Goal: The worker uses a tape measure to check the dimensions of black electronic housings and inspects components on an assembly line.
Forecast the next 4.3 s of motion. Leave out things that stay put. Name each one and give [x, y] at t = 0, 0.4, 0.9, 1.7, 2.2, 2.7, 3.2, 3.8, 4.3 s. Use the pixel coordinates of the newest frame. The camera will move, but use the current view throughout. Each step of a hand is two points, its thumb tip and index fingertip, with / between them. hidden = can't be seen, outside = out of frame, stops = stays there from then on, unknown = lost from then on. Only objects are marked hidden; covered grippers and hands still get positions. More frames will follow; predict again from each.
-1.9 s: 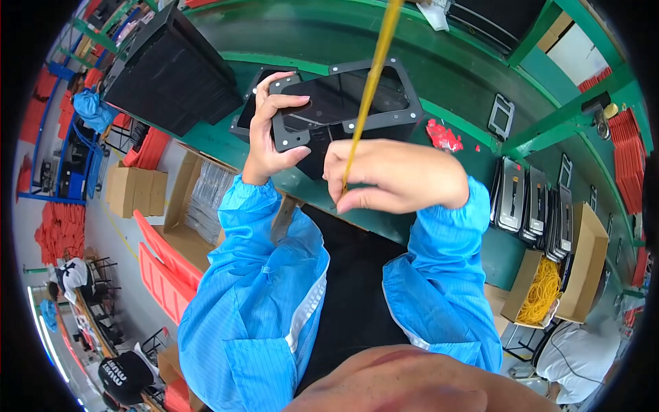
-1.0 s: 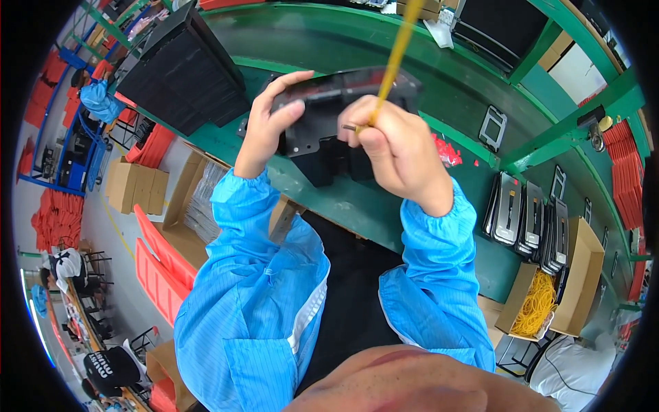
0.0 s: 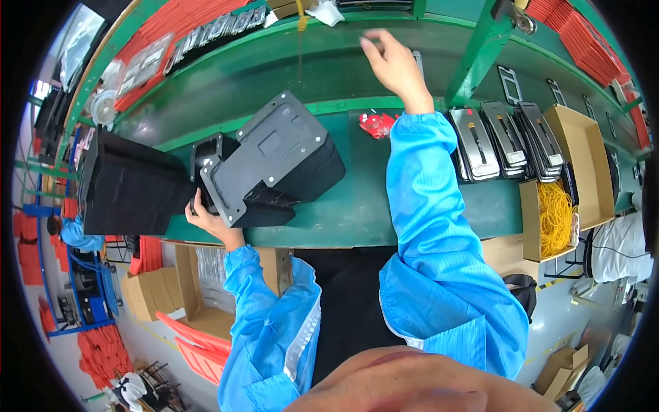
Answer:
black fixture tray with phone screen: [208, 165] [206, 164] [207, 172] [204, 177] [202, 183] [202, 171] stops
silver metal phone frame: [416, 66] [366, 70] [379, 75] [246, 161] [222, 186] [259, 167] stops
black phone screen with silver back: [475, 142] [475, 142] [475, 142] [475, 142] [475, 142] [475, 142] [450, 139] [379, 219] [383, 216]
left hand: [222, 195]/[198, 190] [219, 198]/[196, 193] [223, 195]/[199, 190] [231, 191]/[201, 190] [232, 193]/[201, 193] [252, 221]/[219, 207] [369, 251]/[372, 229] [388, 248]/[368, 195] [369, 246]/[382, 206]
right hand: [362, 43]/[369, 35] [362, 71]/[370, 63] [392, 66]/[398, 63] [282, 130]/[293, 124] [257, 146]/[263, 132] [369, 104]/[373, 86] [450, 161]/[451, 142] [381, 211]/[374, 196] [398, 117]/[401, 118]

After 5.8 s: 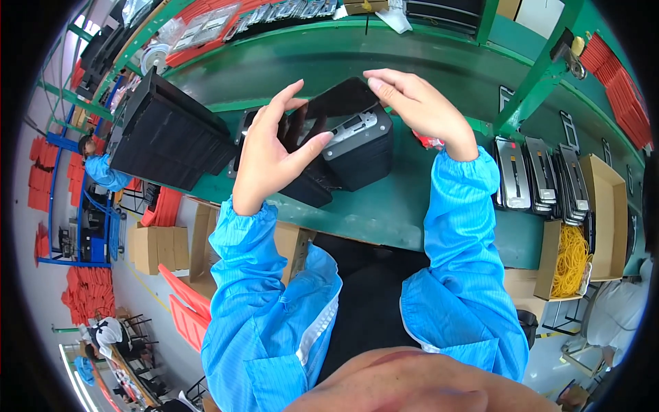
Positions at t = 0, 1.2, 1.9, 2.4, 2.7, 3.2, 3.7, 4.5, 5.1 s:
metal pick tool on yellow elastic cord: [368, 15] [368, 15] [368, 15] [338, 193] [357, 143] [433, 55] stops
black fixture tray: [335, 139] [335, 139] [335, 139] [321, 132] [310, 116] [250, 138] [251, 131] stops
silver metal phone frame: [507, 101] [507, 101] [507, 101] [507, 101] [507, 101] [507, 101] [475, 88] [458, 56] [330, 127]
black phone screen with silver back: [327, 111] [324, 131] [325, 132] [321, 131] [308, 111] [250, 136] stops
left hand: [325, 139]/[300, 83] [285, 168]/[281, 127] [272, 161]/[279, 128] [303, 188]/[288, 136] [283, 147]/[281, 112] [262, 160]/[239, 150] [274, 176]/[237, 128] [312, 180]/[257, 125] [317, 180]/[253, 123]
right hand: [374, 83]/[368, 72] [369, 115]/[358, 85] [409, 45]/[406, 51] [339, 215]/[341, 207] [367, 131]/[360, 160] [431, 52]/[419, 62] [459, 89]/[468, 91] [470, 60]/[480, 66] [354, 103]/[363, 97]

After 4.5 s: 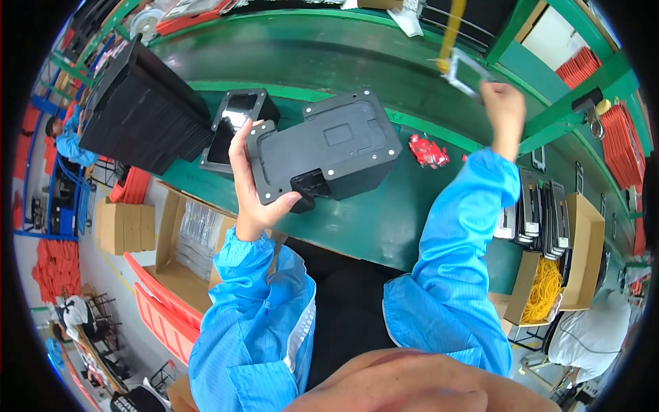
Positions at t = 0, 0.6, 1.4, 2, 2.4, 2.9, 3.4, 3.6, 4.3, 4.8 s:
silver metal phone frame: [468, 75] [329, 133] [313, 137] [313, 137] [313, 137] [313, 137] [313, 137] [313, 137] [313, 137] hidden
black phone screen with silver back: [502, 201] [502, 201] [502, 201] [410, 210] [397, 243] [371, 228] [329, 190] [290, 130] [332, 124] [324, 140]
left hand: [302, 195]/[244, 120] [307, 194]/[240, 117] [298, 193]/[250, 155] [399, 262]/[403, 209] [389, 259]/[393, 212] [337, 246]/[381, 231] [268, 234]/[333, 165] [257, 211]/[247, 113] [333, 151]/[315, 82] [321, 165]/[300, 89]
right hand: [481, 82]/[488, 90] [360, 112]/[371, 107] [389, 132]/[399, 118] [422, 249]/[425, 226] [418, 243]/[408, 232] [438, 154]/[443, 152] [368, 258]/[338, 244] [380, 179]/[358, 160] [383, 106]/[382, 118] [372, 124]/[369, 118]

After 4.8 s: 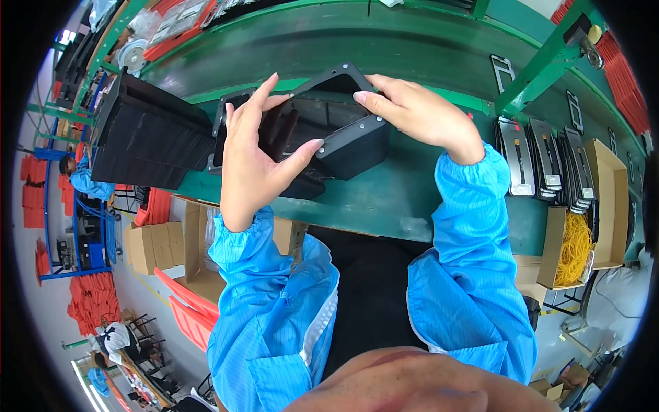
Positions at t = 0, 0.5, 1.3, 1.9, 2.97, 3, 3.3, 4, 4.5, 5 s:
metal pick tool on yellow elastic cord: [389, 14] [389, 14] [325, 187] [413, 91] [396, 11] stops
black fixture tray: [319, 122] [319, 122] [307, 126] [245, 111] [229, 126] [229, 126] [229, 126] [236, 113] [239, 124] [231, 123]
silver metal phone frame: [502, 74] [502, 74] [502, 74] hidden [409, 67] [403, 68] [397, 69] [489, 15] [300, 134] [295, 138]
black phone screen with silver back: [314, 122] [312, 124] [308, 124] [246, 105] [229, 124] stops
left hand: [314, 145]/[276, 77] [272, 165]/[252, 114] [289, 182]/[277, 130] [244, 139]/[221, 112] [298, 179]/[263, 122] [298, 179]/[263, 122] [293, 184]/[266, 125] [266, 120]/[239, 93] [267, 121]/[237, 97] [248, 121]/[226, 100]
right hand: [358, 95]/[358, 91] [359, 97]/[363, 99] [314, 220]/[340, 205] [432, 59]/[409, 106] [430, 54]/[437, 50] [425, 55]/[432, 51] [408, 70]/[419, 67] [501, 28]/[498, 28] [330, 117]/[342, 109] [325, 120]/[336, 115]

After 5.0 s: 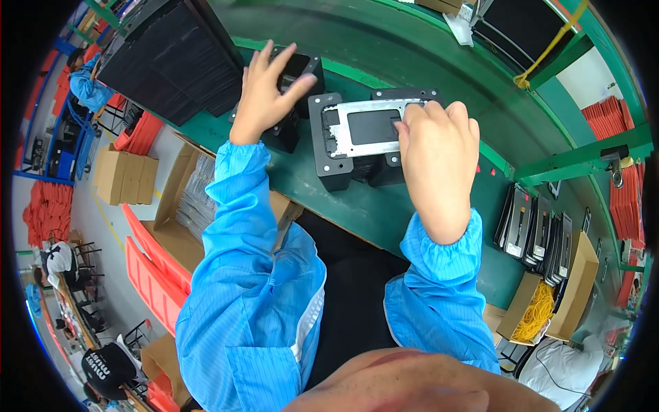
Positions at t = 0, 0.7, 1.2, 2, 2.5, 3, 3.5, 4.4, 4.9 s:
silver metal phone frame: [371, 128] [399, 126] [399, 126] [399, 126] [399, 126] [399, 126] [399, 126] hidden hidden
black phone screen with silver back: [516, 221] [516, 221] [525, 213] [409, 221] [417, 203] [413, 114] [417, 113] [406, 125] [400, 128]
left hand: [311, 86]/[294, 54] [354, 244]/[367, 213] [421, 267]/[444, 236] [396, 249]/[413, 219] [384, 204]/[423, 195] [357, 172]/[368, 95] [386, 123]/[390, 65] [386, 146]/[385, 73] [334, 145]/[346, 100]
right hand: [404, 126]/[416, 126] [485, 168]/[493, 166] [500, 223]/[521, 213] [470, 238]/[451, 230] [481, 176]/[488, 162] [465, 181]/[446, 160] [482, 104]/[468, 101] [431, 122]/[432, 132] [443, 129]/[444, 135]

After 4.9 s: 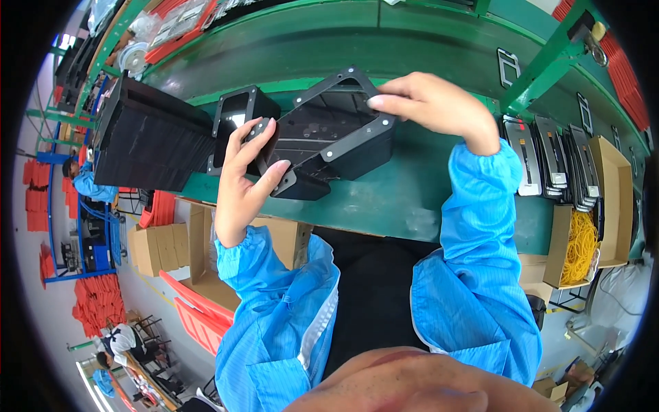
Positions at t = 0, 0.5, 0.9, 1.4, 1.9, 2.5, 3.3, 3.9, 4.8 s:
metal pick tool on yellow elastic cord: hidden [363, 97] [349, 203] [374, 136] [426, 67] outside stops
black fixture tray: [321, 129] [321, 129] [311, 134] [291, 124] [228, 132] [227, 130] [226, 131] [221, 142] [231, 130]
silver metal phone frame: [509, 68] [509, 68] [509, 68] [509, 68] [470, 64] [439, 63] [394, 47] [302, 142] [319, 132]
black phone screen with silver back: [319, 128] [292, 141] [287, 144] [268, 133] [224, 131] [229, 126] [225, 128] [219, 139] [230, 128]
black phone screen with silver back: [522, 154] [522, 154] [522, 154] [522, 154] [522, 154] [522, 154] [522, 154] [522, 154] [500, 167]
left hand: [283, 168]/[274, 125] [275, 161]/[276, 124] [289, 170]/[284, 128] [283, 171]/[267, 121] [250, 156]/[220, 144] [237, 157]/[213, 149] [246, 156]/[214, 147] [251, 161]/[207, 151] [321, 280]/[338, 236]
right hand: [374, 103]/[388, 106] [352, 119]/[352, 161] [342, 231]/[351, 213] [336, 168]/[350, 169] [416, 58]/[391, 82] [447, 56]/[456, 53] [420, 45]/[426, 42] [315, 133]/[319, 115] [494, 192]/[499, 174]

